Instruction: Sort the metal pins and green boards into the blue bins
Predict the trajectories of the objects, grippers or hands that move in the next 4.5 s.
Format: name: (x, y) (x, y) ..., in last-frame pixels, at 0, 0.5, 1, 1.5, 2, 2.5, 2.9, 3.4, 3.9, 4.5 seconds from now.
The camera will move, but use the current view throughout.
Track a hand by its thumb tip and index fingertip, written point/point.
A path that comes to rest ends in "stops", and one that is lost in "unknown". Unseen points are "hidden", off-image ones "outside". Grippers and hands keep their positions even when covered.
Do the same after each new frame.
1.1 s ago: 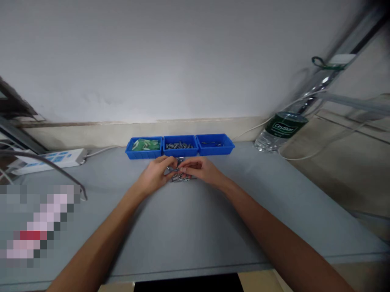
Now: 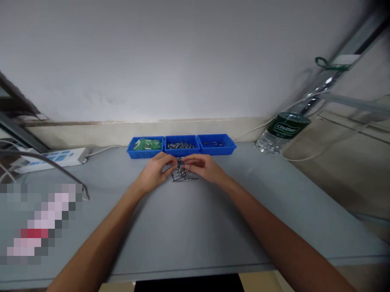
small metal pin: (182, 162) (190, 155) (202, 146) hidden hidden hidden hidden hidden hidden hidden
small metal pin: hidden hidden hidden (180, 162) (183, 162) (206, 147) hidden hidden hidden hidden
left hand: (176, 166)/(176, 166) (171, 169)/(172, 168) (163, 167)/(165, 169) (176, 165)/(176, 165) (174, 166)/(175, 164) (168, 167)/(169, 170) (170, 165)/(170, 166) (177, 165)/(176, 166) (169, 170)/(181, 161) (172, 169)/(179, 167)
right hand: (185, 167)/(182, 162) (191, 153)/(189, 154) (204, 146)/(203, 145) (185, 165)/(182, 161) (186, 161)/(183, 160) (206, 147)/(205, 143) (193, 156)/(191, 155) (183, 166)/(180, 163) (197, 155)/(192, 153) (183, 168)/(176, 164)

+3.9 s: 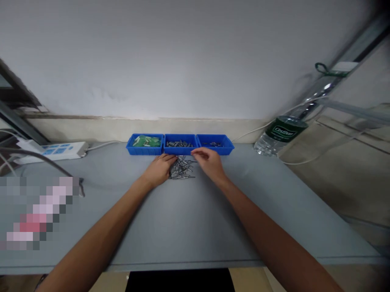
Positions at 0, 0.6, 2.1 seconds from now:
left hand: (167, 167)/(179, 159) (170, 166)/(177, 165) (159, 177)/(170, 175)
right hand: (195, 154)/(191, 151) (181, 166)/(175, 161) (196, 176)/(197, 175)

